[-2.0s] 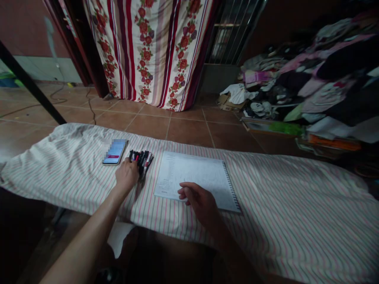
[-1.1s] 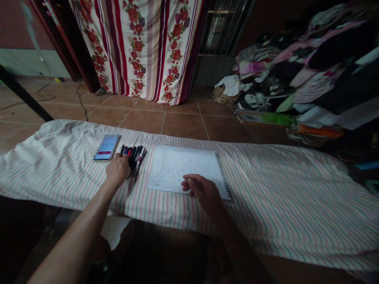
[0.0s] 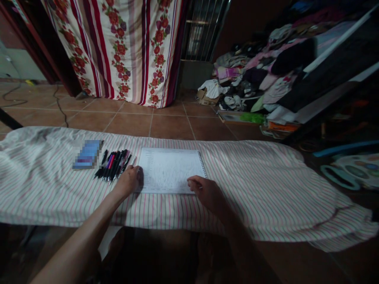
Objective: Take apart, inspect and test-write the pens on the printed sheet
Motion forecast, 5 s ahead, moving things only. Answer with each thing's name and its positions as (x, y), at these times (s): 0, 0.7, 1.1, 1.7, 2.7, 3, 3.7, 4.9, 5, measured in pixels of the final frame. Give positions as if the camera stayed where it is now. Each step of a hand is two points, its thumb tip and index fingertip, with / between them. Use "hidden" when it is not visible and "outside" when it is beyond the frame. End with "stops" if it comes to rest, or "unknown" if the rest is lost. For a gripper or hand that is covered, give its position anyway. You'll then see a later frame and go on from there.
red and clear pen: (127, 162) (131, 165) (130, 169) (130, 168) (129, 165) stops
left hand: (136, 175)/(140, 172) (134, 173)/(137, 173) (118, 175)/(119, 177) (126, 176)/(121, 179) (110, 172)/(109, 170) (111, 172)/(107, 171) (114, 170)/(109, 171) (124, 161)/(126, 161) (132, 161)/(134, 162)
right hand: (190, 182)/(187, 184) (176, 197)/(177, 206) (175, 200)/(173, 206) (170, 200)/(171, 208) (170, 201)/(170, 208) (169, 201)/(168, 208) (169, 202)/(168, 207) (168, 199)/(167, 206) (168, 193)/(164, 197)

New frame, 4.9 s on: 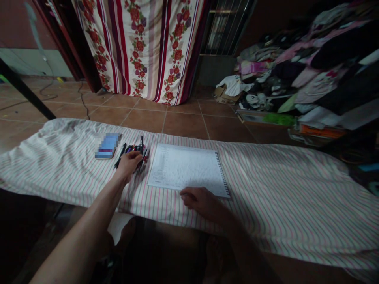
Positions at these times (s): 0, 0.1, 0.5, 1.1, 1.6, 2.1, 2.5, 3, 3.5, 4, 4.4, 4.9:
black retractable pen (barrel): (142, 147) (147, 150) (167, 161) (179, 167) (179, 170) (181, 171) (180, 172) (181, 172) (193, 169) (190, 178) stops
black rubber pen grip sleeve: hidden hidden (177, 163) (193, 169) (195, 169) (197, 170) (197, 170) (197, 170) (207, 168) (201, 173) (195, 173) (197, 176)
left hand: (142, 156)/(142, 156) (149, 156)/(150, 157) (174, 164)/(170, 165) (189, 172)/(186, 166) (190, 172)/(189, 166) (193, 172)/(192, 167) (192, 172)/(192, 168) (192, 172)/(191, 168) (186, 179)/(189, 166) (193, 182)/(195, 179) (190, 181)/(191, 180) (194, 182)/(195, 184)
right hand: (184, 197)/(181, 203) (184, 191)/(179, 194) (194, 176)/(191, 171) (202, 170)/(198, 168) (204, 169)/(200, 168) (205, 168)/(202, 174) (205, 169)/(201, 171) (206, 169)/(201, 168) (216, 167)/(212, 166) (209, 168)/(204, 166) (205, 169)/(200, 167) (204, 169)/(199, 169)

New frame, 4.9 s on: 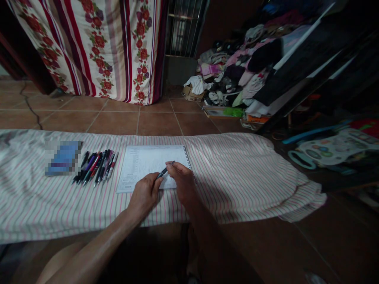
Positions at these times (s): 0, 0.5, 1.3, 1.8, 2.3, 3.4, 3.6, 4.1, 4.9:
left hand: (161, 178)/(163, 180) (164, 177)/(163, 185) (160, 179)/(161, 186) (160, 180)/(158, 189) (160, 180)/(157, 188) (158, 179)/(156, 187) (158, 180)/(156, 188) (159, 180)/(157, 188) (156, 180)/(157, 183)

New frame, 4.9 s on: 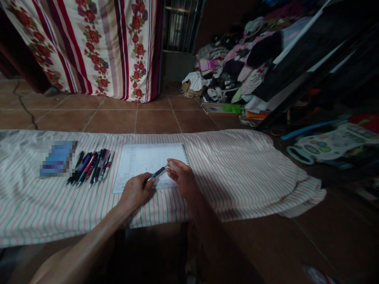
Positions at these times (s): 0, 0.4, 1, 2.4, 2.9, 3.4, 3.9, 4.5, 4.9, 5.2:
left hand: (153, 179)/(154, 183) (152, 178)/(153, 179) (150, 175)/(150, 177) (158, 174)/(158, 173) (157, 173)/(158, 174) (154, 175)/(154, 176) (152, 175)/(153, 176) (152, 176)/(152, 177) (151, 177)/(152, 177) (153, 180)/(154, 180)
right hand: (169, 162)/(168, 160) (172, 161)/(171, 160) (170, 166)/(167, 164) (169, 170)/(166, 168) (175, 166)/(173, 164) (176, 167)/(175, 165) (175, 168)/(175, 164) (175, 168)/(175, 164) (174, 167)/(171, 165) (170, 167)/(167, 169)

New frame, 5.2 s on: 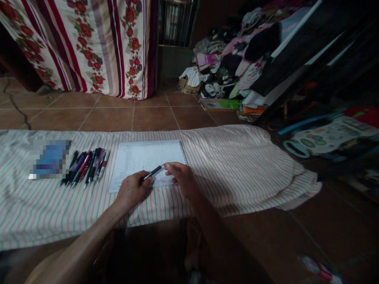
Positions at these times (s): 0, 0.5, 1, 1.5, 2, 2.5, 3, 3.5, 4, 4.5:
black retractable pen (barrel): (149, 176) (148, 177) (146, 178) (142, 181) (146, 179) (148, 177) stops
thin pen ink refill: (163, 166) (163, 167) (163, 167) (175, 161) (166, 159) (164, 160) (164, 162) stops
black rubber pen grip sleeve: (156, 170) (156, 172) (154, 174) (150, 177) (153, 175) (155, 173) (156, 172) (157, 173) (155, 171) (154, 171)
left hand: (150, 178)/(151, 178) (150, 180)/(151, 181) (148, 181)/(149, 182) (143, 184)/(143, 188) (147, 182)/(148, 183) (148, 181)/(149, 182) stops
right hand: (167, 164)/(164, 166) (166, 165)/(165, 167) (173, 162)/(171, 164) (186, 155)/(186, 157) (177, 155)/(178, 157) (177, 158)/(177, 160) (178, 158)/(177, 159) (178, 159)/(177, 158) (178, 162)/(175, 162) (167, 167)/(165, 163)

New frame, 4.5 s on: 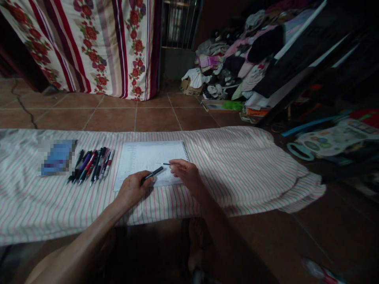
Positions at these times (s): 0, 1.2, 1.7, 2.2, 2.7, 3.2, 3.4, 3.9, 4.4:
black rubber pen grip sleeve: (158, 170) (162, 171) (166, 168) (181, 158) (187, 157) (185, 160) (184, 160) (183, 162) (182, 164)
left hand: (152, 178)/(153, 179) (155, 179)/(157, 181) (154, 181)/(158, 178) (154, 180)/(156, 176) (155, 178)/(157, 174) stops
right hand: (171, 167)/(169, 163) (162, 167)/(161, 169) (167, 166)/(167, 163) (179, 160)/(179, 153) (188, 161)/(187, 157) (187, 163)/(187, 160) stops

